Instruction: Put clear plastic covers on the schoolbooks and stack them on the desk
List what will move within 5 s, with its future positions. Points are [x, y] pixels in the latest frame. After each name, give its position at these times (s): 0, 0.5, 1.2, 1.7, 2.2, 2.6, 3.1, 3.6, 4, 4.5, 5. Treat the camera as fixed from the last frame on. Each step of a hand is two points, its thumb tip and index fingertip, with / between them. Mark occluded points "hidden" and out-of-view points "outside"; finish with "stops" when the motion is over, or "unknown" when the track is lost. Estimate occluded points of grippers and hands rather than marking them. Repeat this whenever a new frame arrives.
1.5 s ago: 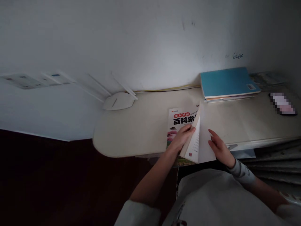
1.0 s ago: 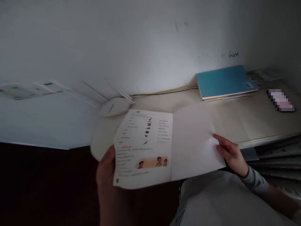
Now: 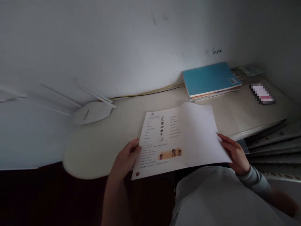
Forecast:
illustrated Chinese schoolbook: [182, 137] [184, 135] [184, 132] [183, 132] [184, 133] [186, 132] [188, 132] [189, 131] [189, 131] [192, 133] [199, 132]
clear plastic book cover: hidden [219, 121] [219, 123] [220, 124] [223, 123] [225, 122] [229, 122] [230, 121] [231, 122] [232, 122] [238, 122]
left hand: [143, 146]/[141, 139] [205, 159]/[210, 141] [196, 152]/[204, 144] [195, 152]/[203, 146] [196, 152]/[204, 147] [201, 149]/[209, 144] [206, 144]/[213, 137] [221, 148]/[223, 144] [221, 148]/[223, 143] [228, 153]/[230, 145] [235, 156]/[238, 148]
right hand: [221, 141]/[217, 135] [225, 138]/[221, 131] [220, 138]/[224, 128] [223, 142]/[224, 128] [228, 138]/[225, 132] [231, 137]/[226, 136] [234, 140]/[233, 143] [234, 139]/[234, 144] [237, 139]/[236, 143] [235, 139]/[235, 142] [234, 114]/[235, 108]

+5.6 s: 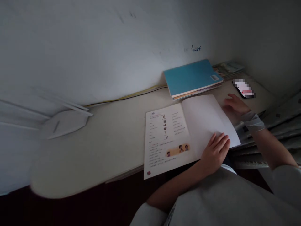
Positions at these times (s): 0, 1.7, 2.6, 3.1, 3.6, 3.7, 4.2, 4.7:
illustrated Chinese schoolbook: [189, 132] [179, 136] [201, 128] [187, 121] [181, 114] [179, 114] [179, 113] [182, 112]
clear plastic book cover: [228, 116] [177, 131] [216, 114] [181, 67] [178, 68] [179, 69] [180, 72] [173, 65]
left hand: [224, 150]/[229, 142] [144, 130]/[161, 124] [180, 99]/[178, 96] [146, 98]/[140, 111] [145, 98]/[146, 98] [144, 102]/[145, 102] [146, 106]/[147, 107] [147, 119]/[153, 122]
right hand: [224, 101]/[225, 95] [193, 122]/[192, 113] unknown

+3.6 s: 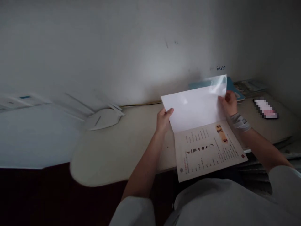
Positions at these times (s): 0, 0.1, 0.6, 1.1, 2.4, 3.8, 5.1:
illustrated Chinese schoolbook: [201, 126] [200, 126] [200, 126] [203, 125] [202, 126] [202, 126] [202, 134]
clear plastic book cover: [205, 85] [205, 86] [206, 89] [202, 82] [198, 93] [219, 88] [206, 98]
left hand: [173, 108]/[172, 108] [172, 111]/[171, 111] [173, 116]/[172, 115] [171, 126]/[174, 129] [171, 132]/[173, 127] [219, 89]/[217, 89] [223, 116]/[223, 116]
right hand: [220, 97]/[223, 94] [224, 101]/[228, 98] [223, 106]/[223, 106] [226, 100]/[227, 101] [226, 112]/[225, 114] [223, 104]/[223, 108] [222, 103]/[224, 108]

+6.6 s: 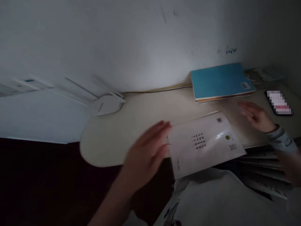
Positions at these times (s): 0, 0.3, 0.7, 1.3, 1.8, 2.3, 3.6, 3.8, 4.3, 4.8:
illustrated Chinese schoolbook: [205, 143] [204, 143] [203, 139] [202, 144] [192, 122] [180, 139] [173, 141] [170, 144] [172, 140] [174, 138]
clear plastic book cover: [202, 135] [198, 130] [201, 130] [199, 135] [180, 127] [180, 135] [172, 132] [149, 137] [113, 167] [122, 163]
right hand: [238, 120]/[232, 110] [206, 169]/[198, 144] [210, 138]/[209, 124] [207, 165]/[194, 163] [207, 118]/[206, 112] [165, 111]/[169, 112] [173, 105]/[178, 106] [142, 105]/[143, 107] [184, 124]/[183, 121] [196, 134]/[194, 120]

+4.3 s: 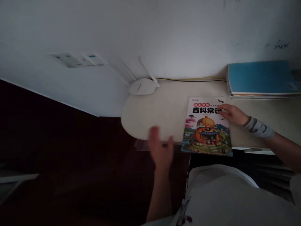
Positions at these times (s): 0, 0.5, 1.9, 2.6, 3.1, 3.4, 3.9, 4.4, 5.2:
illustrated Chinese schoolbook: [206, 126] [208, 124] [194, 127] [195, 127] [195, 126] [196, 126] [197, 126] [198, 126] [193, 124]
clear plastic book cover: [155, 137] [162, 136] [156, 135] [156, 136] [157, 135] [158, 135] [159, 133] [159, 134] [157, 133]
left hand: [174, 140]/[160, 132] [220, 156]/[222, 138] [171, 130]/[163, 120] [159, 125]/[161, 127] [163, 125]/[165, 122] [164, 119]/[163, 117] [166, 116]/[164, 111] [160, 115]/[162, 116] [162, 113]/[164, 112]
right hand: [218, 113]/[215, 111] [228, 125]/[226, 112] [177, 141]/[172, 128] [181, 144]/[177, 133] [180, 143]/[178, 133] [181, 142]/[179, 133] [181, 141]/[180, 133] [182, 140]/[181, 134] [169, 134]/[175, 130]

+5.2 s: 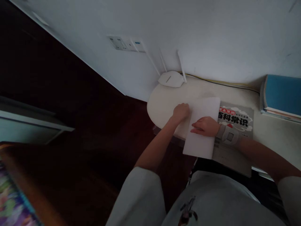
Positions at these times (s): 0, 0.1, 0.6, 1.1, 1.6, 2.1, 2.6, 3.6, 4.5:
clear plastic book cover: [175, 127] [174, 127] [173, 127] [174, 120] [175, 121] [183, 118] [186, 116] [186, 114] [186, 111]
left hand: [186, 109]/[187, 109] [186, 111]/[188, 108] [191, 123]/[191, 116] [163, 135]/[165, 137] [171, 135]/[174, 141] [178, 133]/[180, 136] [179, 133]/[180, 135] [179, 133]/[179, 137] [179, 133]/[177, 139]
right hand: [190, 132]/[194, 129] [188, 127]/[193, 126] [198, 134]/[195, 123] [198, 141]/[195, 130] [199, 140]/[198, 129] [188, 138]/[186, 126] [181, 134]/[178, 119] [180, 118]/[171, 119] [170, 128]/[173, 126]

